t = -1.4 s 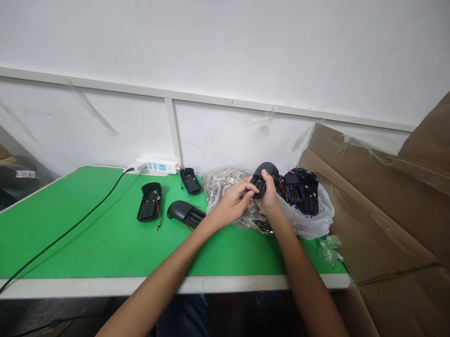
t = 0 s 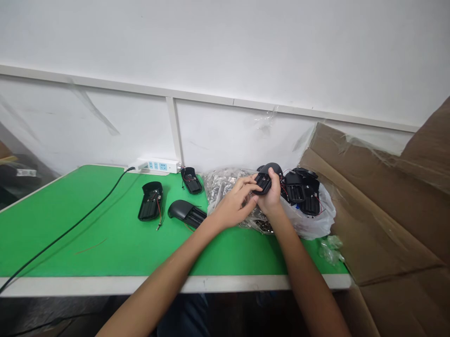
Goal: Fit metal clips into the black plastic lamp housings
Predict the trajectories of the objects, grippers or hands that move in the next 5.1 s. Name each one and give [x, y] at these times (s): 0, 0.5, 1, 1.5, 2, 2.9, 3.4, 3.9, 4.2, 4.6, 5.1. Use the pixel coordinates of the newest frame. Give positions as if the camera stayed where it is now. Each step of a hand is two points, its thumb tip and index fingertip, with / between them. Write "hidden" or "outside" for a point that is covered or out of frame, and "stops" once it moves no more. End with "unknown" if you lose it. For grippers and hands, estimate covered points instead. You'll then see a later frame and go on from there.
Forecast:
left hand: [256, 199]/[262, 191] [257, 204]/[265, 190] [257, 201]/[263, 191] [257, 201]/[263, 190] [255, 200]/[262, 189] [256, 192]/[258, 191] [260, 188]/[256, 195] [259, 186]/[256, 198] [258, 186]/[256, 198] [255, 183]/[255, 194] [260, 189]/[257, 196]

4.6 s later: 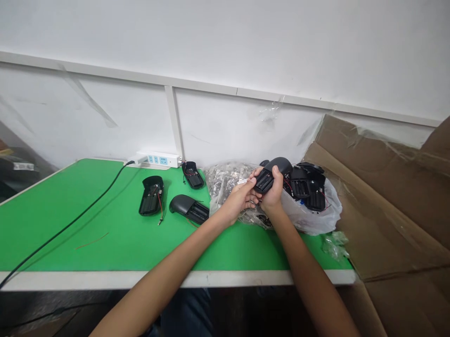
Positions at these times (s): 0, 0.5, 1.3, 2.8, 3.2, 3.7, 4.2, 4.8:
left hand: [259, 177]/[258, 189] [265, 184]/[260, 191] [261, 185]/[258, 188] [258, 189]/[262, 179] [262, 196]/[270, 189] [262, 193]/[267, 191] [263, 190]/[265, 190] [262, 195]/[267, 190]

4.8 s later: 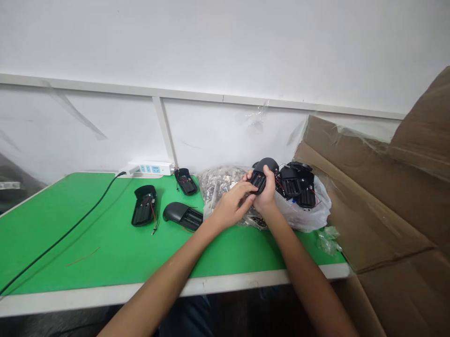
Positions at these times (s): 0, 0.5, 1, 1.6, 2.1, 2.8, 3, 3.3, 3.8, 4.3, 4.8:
black plastic lamp housing: [262, 176] [265, 178] [269, 179] [264, 178] [248, 180] [233, 171] [235, 173] [234, 174] [221, 182] [218, 190] [216, 190]
left hand: [254, 198]/[259, 192] [254, 202]/[262, 189] [253, 204]/[261, 189] [251, 200]/[258, 192] [245, 192]/[245, 179] [231, 181]/[233, 170] [232, 184]/[235, 172] [229, 182]/[234, 172] [207, 163]/[216, 178] [205, 169]/[216, 191] [195, 171]/[214, 194]
right hand: [266, 165]/[253, 178] [271, 166]/[260, 178] [273, 169]/[262, 178] [272, 169]/[257, 178] [259, 165]/[243, 177] [241, 181]/[239, 176] [238, 184]/[237, 180] [236, 186]/[236, 181] [227, 194]/[222, 189] [222, 200]/[218, 197] [219, 202]/[218, 198]

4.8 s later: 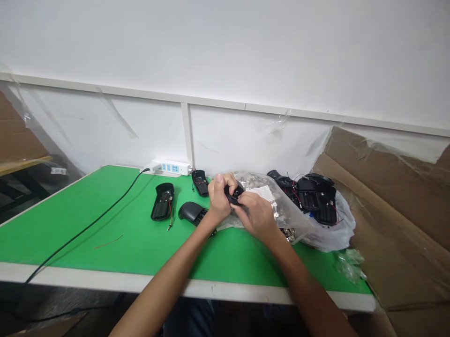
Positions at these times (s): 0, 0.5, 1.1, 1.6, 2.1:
black plastic lamp housing: [234, 194] [235, 193] [236, 195] [239, 195] [229, 203]
left hand: [218, 173]/[231, 197] [218, 170]/[231, 195] [218, 171]/[229, 194] [217, 176]/[234, 195] [234, 197]/[225, 199]
right hand: [235, 206]/[235, 202] [236, 204]/[235, 200] [237, 204]/[235, 199] [239, 205]/[238, 200] [229, 223]/[220, 223]

